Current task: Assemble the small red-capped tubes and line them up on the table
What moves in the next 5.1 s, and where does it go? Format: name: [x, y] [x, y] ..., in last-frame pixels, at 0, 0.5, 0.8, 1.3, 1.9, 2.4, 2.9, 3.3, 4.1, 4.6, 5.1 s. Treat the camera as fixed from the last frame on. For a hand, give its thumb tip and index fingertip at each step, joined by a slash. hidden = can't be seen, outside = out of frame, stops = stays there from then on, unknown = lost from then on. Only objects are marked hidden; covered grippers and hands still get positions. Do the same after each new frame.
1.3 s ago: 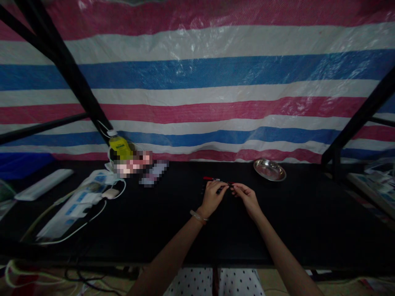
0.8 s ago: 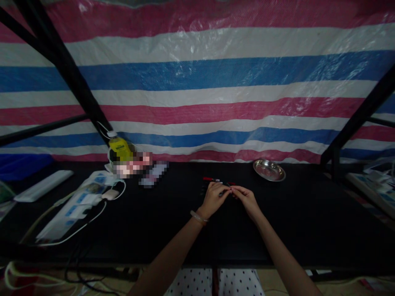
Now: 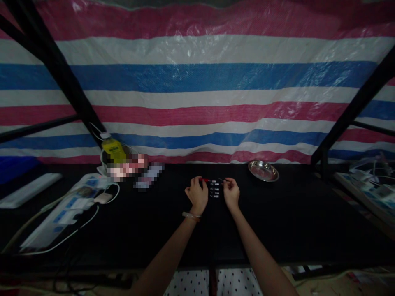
left hand: [203, 181]/[202, 178] [202, 184]/[205, 179] [204, 183]/[206, 179] [204, 185]/[207, 178] [204, 181]/[208, 177] [206, 182]/[210, 178] [206, 181]/[209, 178] [210, 184]/[214, 180] [204, 184]/[207, 180] [205, 186]/[208, 182] [207, 185]/[210, 182]

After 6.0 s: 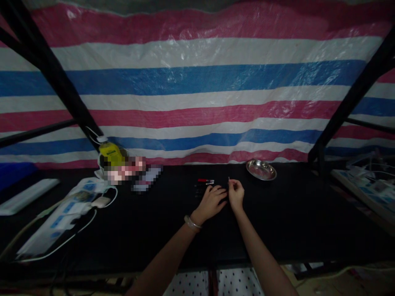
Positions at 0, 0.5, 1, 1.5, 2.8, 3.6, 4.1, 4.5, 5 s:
left hand: [227, 202]/[231, 196] [228, 203]/[232, 203] [218, 194]/[229, 184] [218, 188]/[220, 185] [218, 188]/[214, 180] [200, 184]/[199, 176] [197, 178]/[200, 175] stops
right hand: [230, 180]/[230, 182] [237, 179]/[238, 178] [226, 181]/[223, 178] [221, 183]/[221, 182] [221, 182]/[222, 178] [218, 178]/[217, 174] [218, 179]/[217, 173] [217, 181]/[212, 175] [217, 181]/[213, 176]

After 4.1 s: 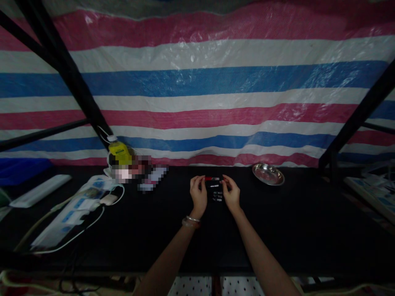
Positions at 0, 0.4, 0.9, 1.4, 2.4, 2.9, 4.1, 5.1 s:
red pen: [213, 178] [212, 178] [213, 180] [214, 180] [218, 182] [213, 179] [210, 183] [215, 187]
left hand: [202, 180]/[205, 177] [202, 179]/[205, 176] [203, 179]/[206, 177] [207, 184]/[210, 179] [210, 182]/[214, 179] [203, 178]/[204, 177] [201, 182]/[201, 179] [211, 187]/[212, 186]
right hand: [224, 182]/[222, 176] [222, 184]/[218, 177] [222, 184]/[218, 178] [225, 184]/[221, 174] [228, 180]/[228, 176] [224, 180]/[224, 178] [219, 183]/[217, 181] [223, 186]/[217, 185]

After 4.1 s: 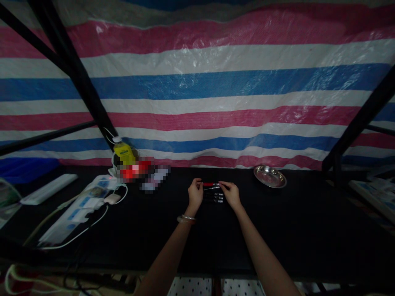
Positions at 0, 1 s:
left hand: [202, 183]/[202, 180] [212, 188]/[213, 188]

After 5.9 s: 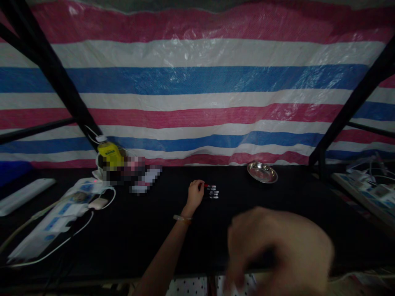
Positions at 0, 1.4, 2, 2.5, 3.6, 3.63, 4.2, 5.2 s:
left hand: [202, 184]/[205, 183] [203, 182]/[199, 172] [213, 188]/[209, 197] [216, 194]/[208, 197] [197, 178]/[198, 186] [197, 178]/[198, 186] [195, 177]/[196, 186] [210, 185]/[202, 172]
right hand: [223, 213]/[218, 210] [218, 184]/[218, 190] [224, 180]/[223, 186] [224, 180]/[224, 181] [209, 194]/[211, 193] [208, 194]/[211, 193] [208, 194]/[210, 193] [219, 178]/[219, 181]

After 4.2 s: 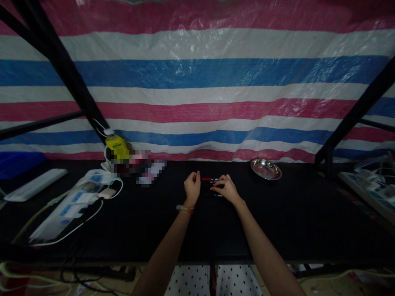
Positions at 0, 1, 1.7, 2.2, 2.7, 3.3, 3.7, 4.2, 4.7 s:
left hand: [199, 172]/[200, 180] [213, 180]/[206, 167] [211, 178]/[212, 177] [210, 185]/[210, 182] [211, 188]/[210, 185] [209, 185]/[209, 183] stops
right hand: [211, 189]/[213, 187] [222, 173]/[222, 177] [233, 172]/[232, 169] [231, 178]/[226, 173] [231, 176]/[226, 173] [229, 176]/[225, 172] [228, 181]/[224, 179] [219, 184]/[217, 183] [218, 184]/[218, 184]

